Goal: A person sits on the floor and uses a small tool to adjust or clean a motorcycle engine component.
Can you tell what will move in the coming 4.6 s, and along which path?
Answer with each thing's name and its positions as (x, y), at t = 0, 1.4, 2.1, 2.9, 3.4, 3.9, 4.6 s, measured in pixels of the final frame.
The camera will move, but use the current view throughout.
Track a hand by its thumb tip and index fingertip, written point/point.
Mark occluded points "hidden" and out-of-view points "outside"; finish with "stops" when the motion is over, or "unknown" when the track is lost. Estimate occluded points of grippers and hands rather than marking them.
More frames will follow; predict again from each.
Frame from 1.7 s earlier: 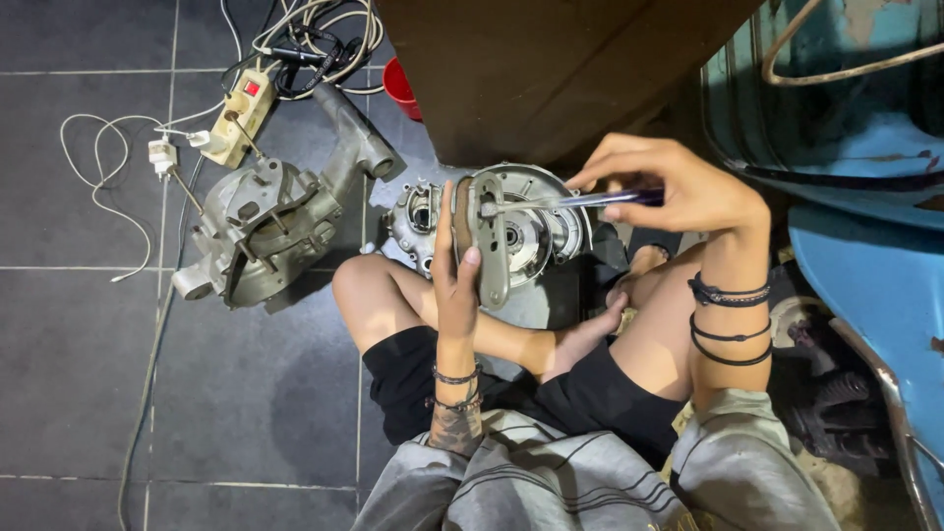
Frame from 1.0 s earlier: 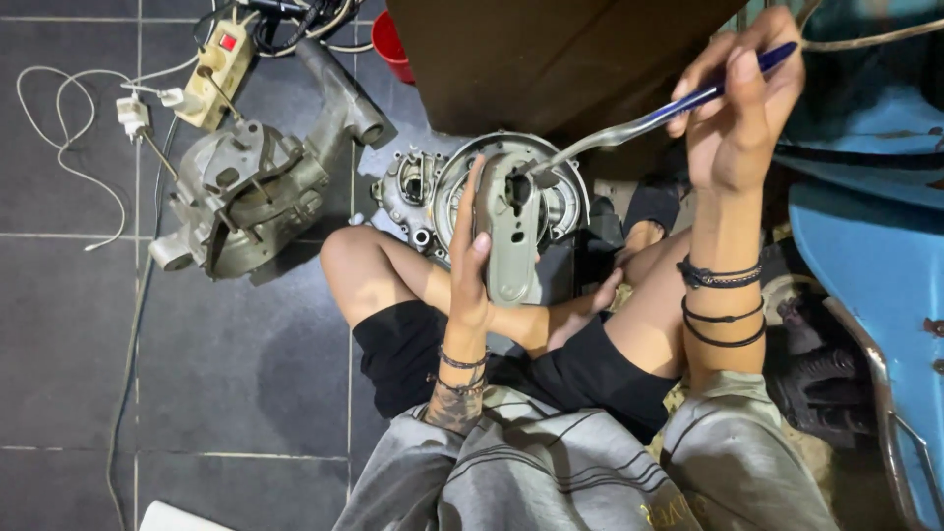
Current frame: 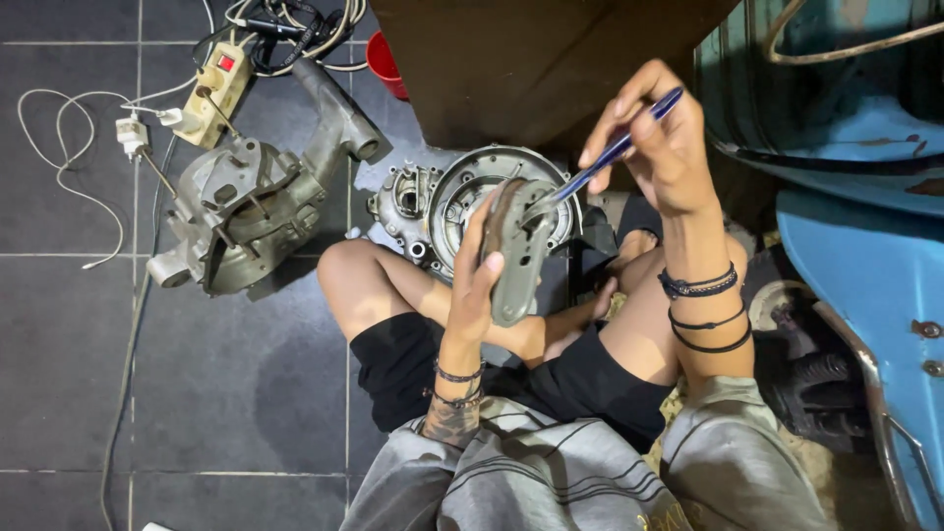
gray oval metal air filter: (519, 249) (495, 227) (491, 228) (500, 233) (504, 231) (506, 248) (510, 259)
blue-handled metal tool: (605, 158) (579, 195) (571, 211) (606, 178) (602, 202) (618, 171) (634, 165)
left hand: (502, 257)/(499, 194) (485, 236)/(434, 173) (456, 231)/(446, 176) (492, 257)/(465, 196) (497, 251)/(477, 200) (486, 271)/(503, 219) (475, 269)/(512, 225)
right hand: (643, 125)/(624, 110) (590, 208)/(601, 183) (583, 233)/(581, 215) (641, 174)/(635, 162) (609, 214)/(613, 196) (657, 136)/(642, 149) (692, 147)/(664, 141)

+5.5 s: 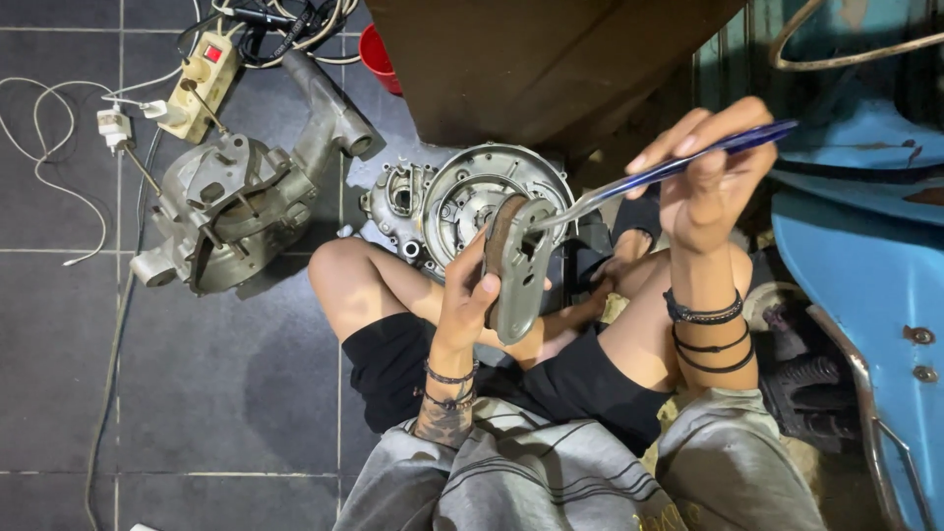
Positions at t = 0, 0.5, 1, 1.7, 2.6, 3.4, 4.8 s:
gray oval metal air filter: (519, 267) (521, 268) (516, 265) (524, 266) (523, 252) (523, 252) (512, 248)
blue-handled metal tool: (659, 173) (660, 176) (646, 185) (665, 177) (629, 154) (653, 160) (630, 177)
left hand: (496, 278)/(518, 218) (487, 278)/(529, 233) (484, 275)/(528, 248) (500, 283)/(542, 253) (498, 267)/(525, 223) (502, 260)/(499, 191) (480, 247)/(494, 196)
right hand: (712, 165)/(697, 141) (711, 170)/(681, 157) (689, 179)/(668, 167) (719, 169)/(692, 159) (673, 121)/(665, 125) (685, 140)/(680, 126) (657, 169)/(651, 156)

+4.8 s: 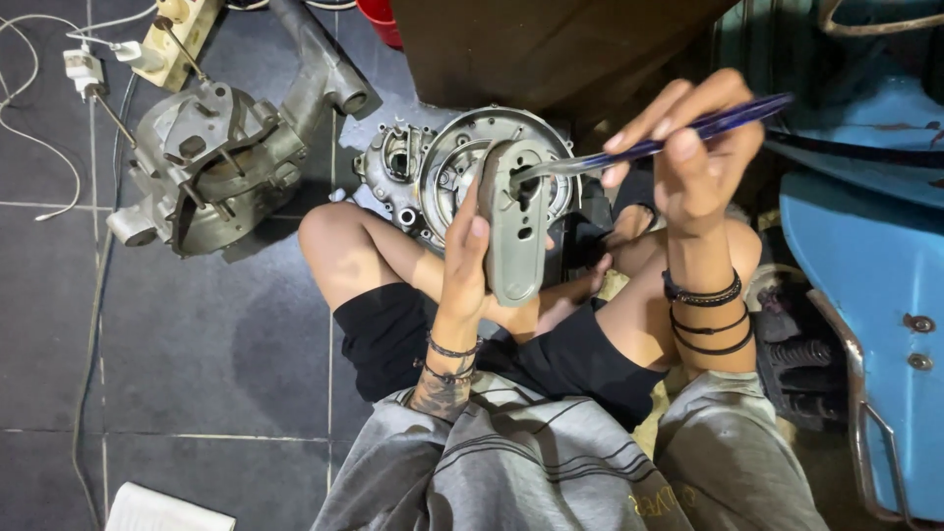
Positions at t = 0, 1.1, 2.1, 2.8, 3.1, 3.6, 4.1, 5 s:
blue-handled metal tool: (649, 148) (657, 151) (654, 163) (664, 157) (665, 157) (682, 156) (649, 168) (658, 166)
left hand: (481, 220)/(497, 165) (475, 227)/(485, 166) (467, 229)/(480, 165) (477, 229)/(486, 161) (483, 232)/(495, 156) (499, 238)/(507, 168) (484, 230)/(493, 158) (493, 228)/(499, 159)
right hand: (682, 139)/(673, 125) (701, 143)/(687, 140) (704, 149)/(674, 159) (715, 144)/(682, 155) (719, 140)/(688, 154) (726, 138)/(710, 150) (684, 162)/(660, 173) (698, 156)/(681, 160)

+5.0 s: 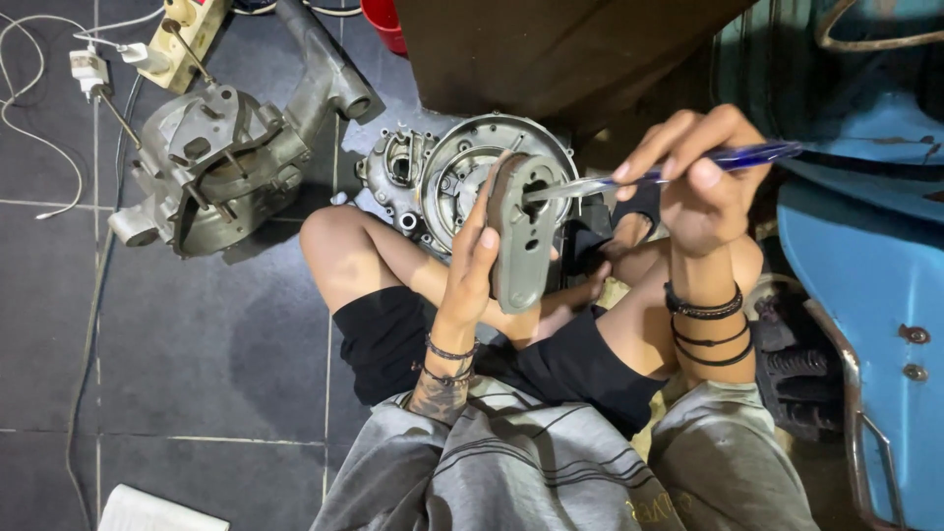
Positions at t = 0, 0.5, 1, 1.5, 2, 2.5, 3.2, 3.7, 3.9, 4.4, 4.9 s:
gray oval metal air filter: (524, 230) (529, 235) (533, 236) (536, 242) (527, 243) (530, 256) (505, 252) (506, 242) (496, 233) (497, 233) (491, 214)
blue-handled metal tool: (659, 173) (682, 164) (685, 161) (661, 156) (646, 176) (655, 170) (637, 178) (629, 180) (626, 169) (629, 175) (570, 190)
left hand: (496, 231)/(502, 163) (501, 234)/(507, 168) (502, 233)/(512, 161) (512, 238)/(523, 167) (489, 233)/(516, 167) (490, 236)/(522, 158) (465, 227)/(506, 152) (466, 235)/(487, 148) (467, 237)/(469, 146) (479, 244)/(460, 153) (486, 244)/(440, 183)
right hand: (699, 163)/(682, 167) (719, 149)/(703, 150) (732, 149)/(693, 154) (710, 132)/(666, 147) (699, 158)/(650, 173) (697, 149)/(668, 157) (679, 178)/(649, 185) (648, 192)/(637, 184) (646, 173)/(657, 156) (647, 173)/(644, 163) (587, 201)/(558, 202)

